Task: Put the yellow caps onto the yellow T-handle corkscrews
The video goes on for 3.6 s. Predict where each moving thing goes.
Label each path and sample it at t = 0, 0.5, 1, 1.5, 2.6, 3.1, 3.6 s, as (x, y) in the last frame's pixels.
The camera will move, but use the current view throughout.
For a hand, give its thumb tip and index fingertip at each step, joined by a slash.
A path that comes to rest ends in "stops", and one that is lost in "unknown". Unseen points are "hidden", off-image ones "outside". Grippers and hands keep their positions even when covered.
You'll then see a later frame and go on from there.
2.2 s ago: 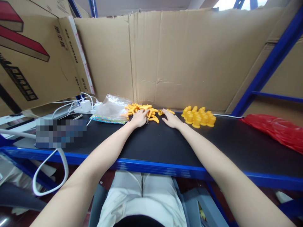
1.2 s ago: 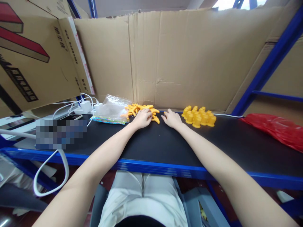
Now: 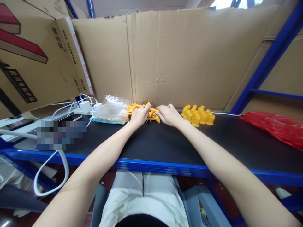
left hand: (149, 111)/(151, 106) (151, 113)/(151, 109) (151, 113)/(151, 109) (152, 114)/(151, 110) (151, 115)/(151, 111) (151, 114)/(151, 112) (153, 117)/(153, 114)
right hand: (156, 113)/(157, 111) (158, 114)/(159, 112) (158, 113)/(159, 112) (160, 115)/(160, 112) (160, 115)/(160, 113) (159, 115)/(159, 114) (162, 119)/(162, 115)

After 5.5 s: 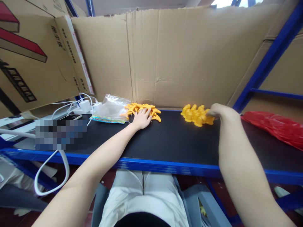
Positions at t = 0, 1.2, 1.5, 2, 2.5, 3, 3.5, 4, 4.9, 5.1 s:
yellow T-handle corkscrew: hidden hidden hidden (156, 118) (160, 122) (160, 123) (160, 123) (162, 126) (157, 114) (158, 112)
yellow T-handle corkscrew: hidden hidden hidden hidden (161, 118) (161, 118) (161, 118) (166, 120) (167, 109) (163, 108)
left hand: (151, 116)/(151, 109) (152, 116)/(153, 111) (145, 113)/(148, 109) (147, 117)/(146, 111) (139, 111)/(134, 104) (98, 107)/(84, 105) (129, 104)/(127, 94) (156, 124)/(159, 124) (159, 116)/(161, 107) (159, 116)/(161, 107)

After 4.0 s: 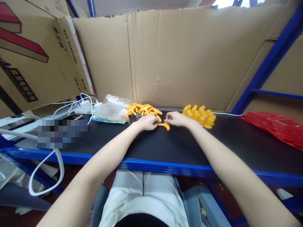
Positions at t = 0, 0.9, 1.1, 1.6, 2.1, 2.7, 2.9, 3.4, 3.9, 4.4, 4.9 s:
yellow T-handle corkscrew: (163, 125) (158, 113) (159, 112) (151, 112) stops
yellow T-handle corkscrew: (166, 120) (167, 108) (163, 108) hidden hidden hidden hidden hidden hidden hidden hidden
yellow cap: hidden hidden hidden (184, 115) (177, 115) (169, 115) (170, 114) (165, 113) stops
left hand: (156, 124)/(160, 124) (159, 116)/(161, 107) (160, 116)/(162, 107) (152, 114)/(151, 110) (150, 117)/(149, 114) (150, 118)/(149, 114) (150, 117)/(149, 115) (151, 116)/(151, 112) stops
right hand: (165, 120)/(167, 121) (170, 111)/(168, 109) (163, 113)/(163, 110) (178, 101)/(177, 102) unknown

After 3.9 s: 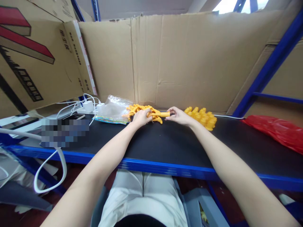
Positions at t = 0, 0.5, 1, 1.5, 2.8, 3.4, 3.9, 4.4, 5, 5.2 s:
right hand: (166, 118)/(166, 113) (166, 114)/(167, 113) (167, 111)/(166, 115) (167, 109)/(169, 117) (167, 113)/(167, 116) (167, 114)/(167, 114) (167, 112)/(167, 116) (167, 113)/(168, 114) (168, 110)/(169, 118) (168, 109)/(168, 118)

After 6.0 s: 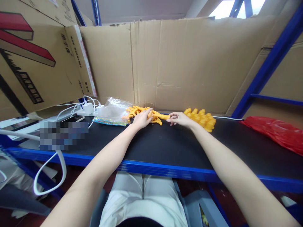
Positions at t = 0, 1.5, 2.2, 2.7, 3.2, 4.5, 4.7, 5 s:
yellow T-handle corkscrew: (152, 114) (153, 109) (153, 108) (154, 119) (158, 121) (156, 119) (156, 119) (155, 116)
yellow cap: (164, 117) (178, 114) (181, 114) (181, 115) (181, 115) hidden hidden hidden
yellow cap: hidden hidden hidden (201, 119) hidden (171, 117) (173, 117) (166, 117)
left hand: (152, 117)/(153, 110) (156, 120)/(156, 115) (153, 112)/(154, 111) (157, 112)/(155, 115) (160, 126)/(157, 124) (154, 121)/(154, 120) (154, 120)/(155, 120) (154, 118)/(155, 115)
right hand: (167, 121)/(168, 118) (178, 118)/(184, 113) (182, 116)/(186, 113) (197, 118)/(198, 117) unknown

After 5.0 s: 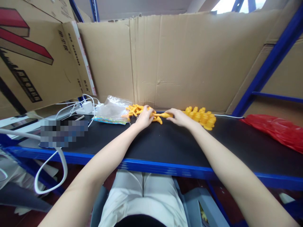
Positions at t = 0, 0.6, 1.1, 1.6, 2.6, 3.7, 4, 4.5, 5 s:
left hand: (153, 117)/(155, 113) (153, 117)/(153, 115) (152, 117)/(152, 115) (153, 116)/(153, 114) (156, 118)/(155, 115) (158, 119)/(155, 116) (159, 120)/(159, 115) (156, 117)/(154, 114) (157, 117)/(156, 114)
right hand: (167, 119)/(164, 114) (170, 117)/(167, 111) (166, 113)/(168, 115) (167, 110)/(171, 117) (164, 119)/(164, 116) (166, 120)/(166, 119) (167, 123)/(170, 126) (165, 119)/(163, 117) (163, 118)/(166, 121)

